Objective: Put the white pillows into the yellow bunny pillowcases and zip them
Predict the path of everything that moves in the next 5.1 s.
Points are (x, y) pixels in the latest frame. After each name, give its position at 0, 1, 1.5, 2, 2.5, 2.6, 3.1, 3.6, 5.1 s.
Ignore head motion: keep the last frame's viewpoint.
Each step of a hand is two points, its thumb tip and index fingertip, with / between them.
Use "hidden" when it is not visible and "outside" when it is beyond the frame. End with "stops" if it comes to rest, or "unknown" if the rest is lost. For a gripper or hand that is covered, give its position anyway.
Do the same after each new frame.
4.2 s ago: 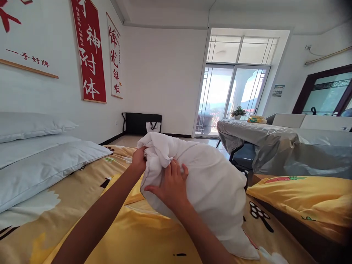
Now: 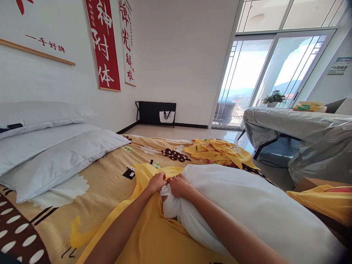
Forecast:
white pillow with navy stripe: (247, 205) (252, 206) (256, 211) (258, 208) (275, 221) (274, 223) (270, 222) (265, 220) (244, 206)
yellow bunny pillowcase: (151, 227) (163, 245) (163, 249) (172, 258) (174, 254) (174, 257) (175, 255) (178, 248) (175, 223)
left hand: (166, 181)/(165, 181) (166, 212)/(163, 215) (170, 210)/(166, 216) (175, 231)/(169, 233) (169, 215)/(166, 217) (169, 221)/(166, 225) (190, 208)/(186, 209) (190, 207)/(190, 210) (135, 201)/(133, 207)
right hand: (173, 188)/(171, 183) (181, 182)/(178, 184) (175, 221)/(173, 220) (191, 202)/(181, 201) (197, 232)/(181, 214) (207, 224)/(189, 206) unknown

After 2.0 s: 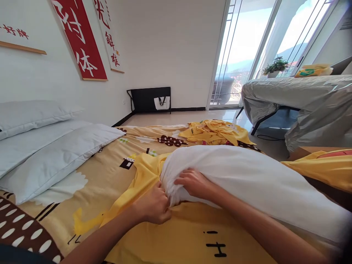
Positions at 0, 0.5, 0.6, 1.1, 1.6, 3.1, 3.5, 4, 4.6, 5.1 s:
white pillow with navy stripe: (245, 183) (260, 196) (258, 198) (253, 197) (246, 197) (226, 186) stops
yellow bunny pillowcase: (171, 231) (173, 229) (173, 232) (172, 233) (175, 225) (171, 204) (176, 192) (174, 205) (168, 210) (171, 210)
left hand: (170, 210)/(164, 213) (163, 198)/(160, 200) (164, 203)/(160, 207) (181, 190)/(177, 191) (181, 189)/(182, 191) (129, 189)/(129, 195) (148, 180)/(148, 177) (134, 199)/(136, 198) (122, 200)/(126, 192) (141, 197)/(139, 187)
right hand: (185, 184)/(175, 184) (190, 209)/(174, 195) (199, 201)/(182, 188) unknown

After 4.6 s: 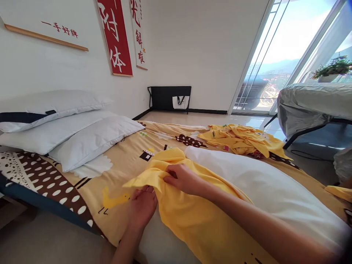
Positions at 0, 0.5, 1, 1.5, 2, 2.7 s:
yellow bunny pillowcase: (193, 205) (196, 207) (199, 214) (208, 198) (206, 214) (202, 211)
left hand: (148, 187)/(151, 180) (167, 188)/(162, 178) (170, 191)/(167, 178) (169, 184)/(171, 180) (169, 189)/(170, 178) (169, 198)/(171, 203)
right hand: (165, 178)/(170, 180) (176, 183)/(166, 173) (175, 179)/(173, 178) (174, 203)/(178, 202) (187, 181)/(184, 184) (178, 170)/(177, 170)

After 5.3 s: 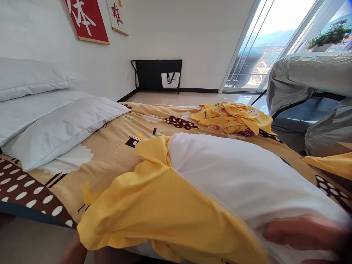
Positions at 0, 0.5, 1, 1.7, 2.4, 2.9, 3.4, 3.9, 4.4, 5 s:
white pillow with navy stripe: hidden (244, 192) (300, 208) (285, 204) (320, 215) outside (296, 187) (331, 193) (323, 210) outside
yellow bunny pillowcase: hidden (153, 204) (153, 208) (144, 212) (156, 199) (160, 189) (162, 175) (166, 169) (177, 174) (173, 173)

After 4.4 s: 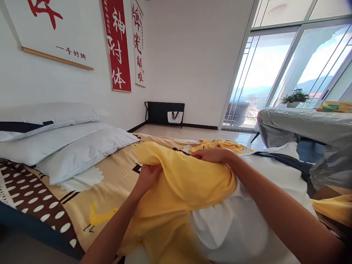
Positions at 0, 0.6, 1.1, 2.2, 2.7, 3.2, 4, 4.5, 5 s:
white pillow with navy stripe: (250, 209) (252, 206) (248, 199) (247, 198) (249, 196) (248, 195) (245, 202) (246, 208) (240, 204)
yellow bunny pillowcase: (176, 194) (173, 192) (167, 195) (168, 192) (168, 196) (166, 196) (168, 192) (167, 187) (163, 181)
left hand: (162, 164)/(161, 160) (147, 160)/(151, 163) (144, 169)/(149, 168) unknown
right hand: (195, 167)/(193, 168) (199, 151)/(210, 152) (167, 159)/(180, 160) (179, 137)/(182, 146) (166, 160)/(169, 154) (166, 157)/(171, 152) (184, 152)/(190, 155) (194, 155)/(192, 157) (210, 144)/(215, 151)

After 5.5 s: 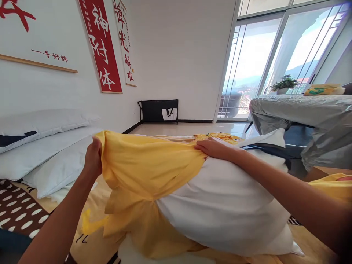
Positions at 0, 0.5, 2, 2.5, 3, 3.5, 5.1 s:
white pillow with navy stripe: (223, 198) (211, 189) (207, 186) (207, 198) (202, 200) (206, 206) hidden
yellow bunny pillowcase: (146, 180) (145, 192) (159, 201) (147, 195) (143, 196) hidden hidden
left hand: (99, 137)/(108, 145) (131, 136)/(131, 138) (196, 187)/(191, 188) (191, 199)/(186, 202) (173, 156)/(177, 151) unknown
right hand: (196, 142)/(203, 147) (194, 158)/(190, 153) (179, 202)/(176, 198) (193, 156)/(194, 149) (188, 172)/(188, 168) (189, 173)/(188, 172) unknown

